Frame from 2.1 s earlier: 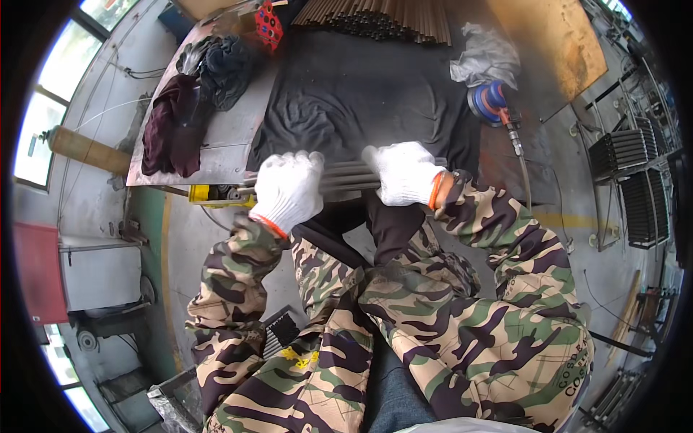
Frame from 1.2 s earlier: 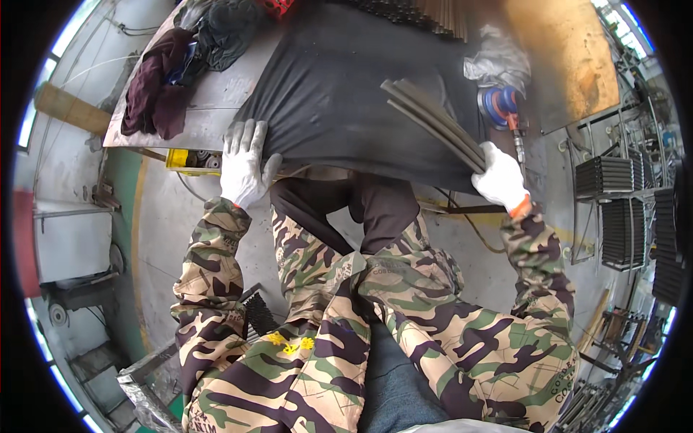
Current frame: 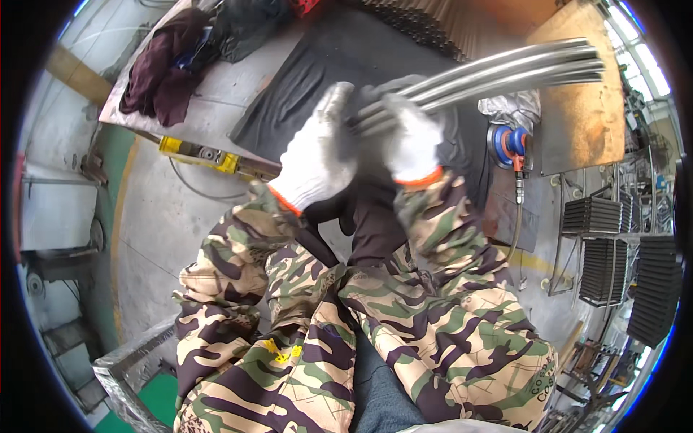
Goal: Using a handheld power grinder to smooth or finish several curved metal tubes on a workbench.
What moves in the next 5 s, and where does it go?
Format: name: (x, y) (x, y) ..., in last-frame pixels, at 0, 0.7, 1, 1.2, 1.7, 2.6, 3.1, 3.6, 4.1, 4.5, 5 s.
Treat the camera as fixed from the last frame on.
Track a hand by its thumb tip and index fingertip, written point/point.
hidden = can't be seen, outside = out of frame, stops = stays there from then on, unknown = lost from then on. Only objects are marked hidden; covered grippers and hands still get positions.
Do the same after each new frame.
bunch of metal tubes: (476, 81) (381, 119) (380, 117) (374, 122) (377, 121) (382, 122) (384, 121) (384, 121) (385, 121) (380, 123) (384, 128)
blue and orange air grinder: (510, 146) (510, 146) (510, 146) (510, 146) (510, 146) (527, 151) (450, 144) (436, 132) (431, 134) stops
black work cloth: (357, 97) (409, 124) (390, 128) stops
left hand: (349, 148)/(339, 88) (298, 107)/(308, 95) (302, 107)/(312, 90) (332, 133)/(329, 81) (339, 138)/(328, 78) (345, 127)/(336, 80) (358, 108)/(346, 80) (351, 99)/(341, 71) (356, 98)/(338, 70) (348, 100)/(331, 71) (348, 105)/(337, 78)
right hand: (387, 118)/(378, 105) (306, 178)/(298, 168) (430, 138)/(444, 113) (425, 141)/(443, 112) (426, 144)/(443, 106) (528, 136)/(537, 132) (457, 129)/(465, 118) (445, 115)/(452, 106) (447, 113)/(452, 104) (444, 123)/(449, 114) (447, 119)/(454, 112)

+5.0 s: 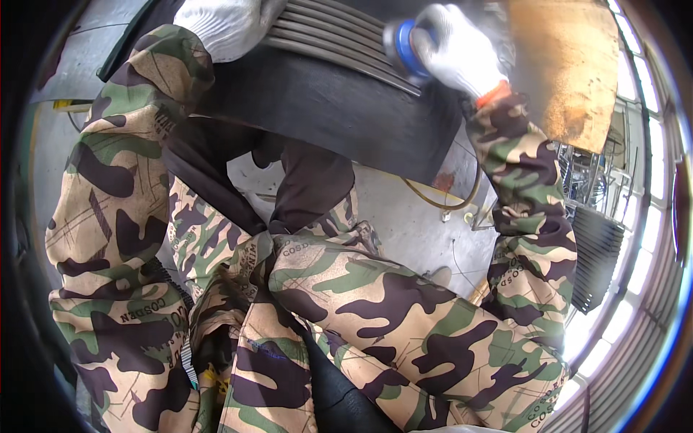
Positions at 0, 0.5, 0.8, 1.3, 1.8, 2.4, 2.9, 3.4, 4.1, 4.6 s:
blue and orange air grinder: (415, 50) (398, 67) (386, 57) (375, 24) (366, 45) (381, 35) (382, 29) (392, 45) (424, 58) (423, 70)
left hand: outside (285, 4)/outside (284, 4)/outside outside outside outside outside outside outside outside
right hand: (417, 33)/(425, 26) (405, 54)/(409, 43) (393, 41)/(397, 27) outside (378, 19)/(386, 8) (391, 9)/(401, 3) outside (403, 24)/(413, 16) (419, 35)/(426, 27) (414, 57)/(422, 49)

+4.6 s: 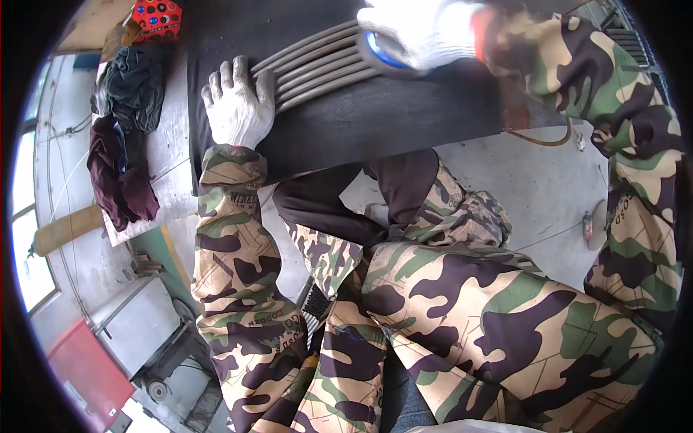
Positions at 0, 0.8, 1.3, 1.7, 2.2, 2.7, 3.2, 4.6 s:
bunch of metal tubes: (325, 61) (324, 64) (320, 68) (317, 68) (313, 69) (322, 68) (319, 67) (324, 71)
blue and orange air grinder: (390, 48) (378, 32) (349, 50) (343, 38) (331, 68) (345, 40) (330, 61) (325, 47)
right hand: (386, 38)/(388, 24) (367, 20)/(371, 7) (342, 42)/(345, 26) (330, 28)/(332, 13) (324, 58)/(320, 42) (336, 27)/(337, 13) (319, 50)/(319, 34) (311, 30)/(313, 18)

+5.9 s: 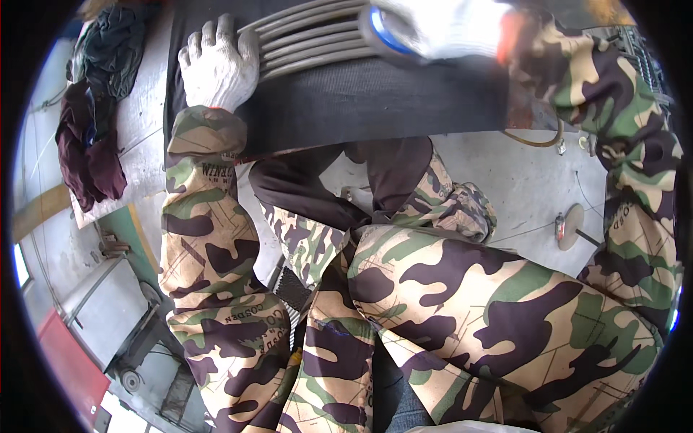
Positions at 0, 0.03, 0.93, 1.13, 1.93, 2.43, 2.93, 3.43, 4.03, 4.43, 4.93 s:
bunch of metal tubes: (316, 35) (315, 34) (317, 32) (315, 32) (311, 30) (316, 28) (321, 35) (336, 30) (323, 47) (322, 39) (313, 40)
blue and orange air grinder: (392, 31) (391, 32) (339, 27) (331, 13) (327, 27) (385, 14) (384, 3) outside (385, 13) (351, 20) (322, 15)
left hand: (245, 38)/(239, 29) (244, 38)/(240, 30) (244, 38)/(240, 21) (240, 31)/(233, 13) (247, 22)/(227, 2) (239, 29)/(232, 18) (243, 43)/(235, 25) (243, 40)/(241, 18) (249, 42)/(253, 22) (251, 29)/(236, 8) (251, 30)/(235, 10)
right hand: (388, 9)/outside (390, 11)/outside (335, 3)/outside outside (319, 5)/outside outside outside outside outside outside outside

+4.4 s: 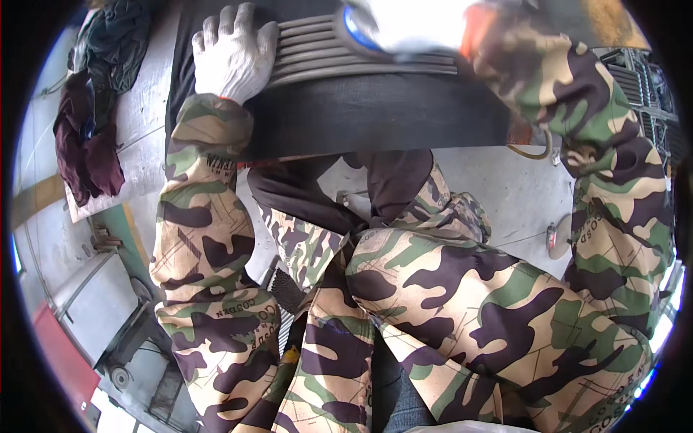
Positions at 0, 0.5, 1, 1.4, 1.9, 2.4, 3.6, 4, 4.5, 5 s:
bunch of metal tubes: (334, 47) (326, 47) (336, 43) (329, 42) (337, 39) (339, 42) (332, 34) (331, 31) (327, 34) (323, 30)
blue and orange air grinder: (366, 30) (339, 23) (355, 6) (347, 3) (349, 13) (353, 15) (345, 3) (371, 23) (383, 8) (381, 12)
left hand: (267, 31)/(254, 8) (267, 32)/(253, 10) (271, 19)/(238, 8) (271, 26)/(241, 9) (282, 26)/outside (277, 23)/(244, 2) (269, 7)/outside (266, 14)/outside (274, 18)/outside (265, 6)/outside
right hand: (360, 5)/outside (327, 5)/outside outside outside outside outside outside outside outside outside

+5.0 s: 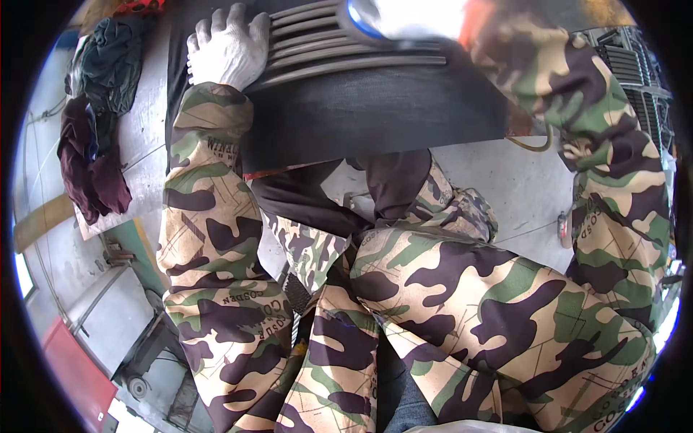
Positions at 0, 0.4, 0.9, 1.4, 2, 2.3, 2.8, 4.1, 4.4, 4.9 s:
bunch of metal tubes: (319, 39) (324, 39) (324, 40) (325, 41) (320, 38) (321, 32) (322, 28) (325, 23) (319, 29) (319, 40)
blue and orange air grinder: (370, 18) (347, 13) (358, 33) (387, 13) (383, 9) (381, 15) (395, 5) (404, 6) (400, 19) (415, 30)
left hand: (262, 20)/(240, 4) (263, 19)/(247, 4) (267, 20)/(260, 4) (271, 22)/(252, 2) (282, 64)/(267, 16) (276, 32)/(254, 6) (279, 18)/outside (268, 13)/outside (282, 15)/(270, 0) (256, 25)/(244, 11)
right hand: outside outside (351, 8)/outside outside outside outside outside outside (396, 0)/outside (402, 13)/outside

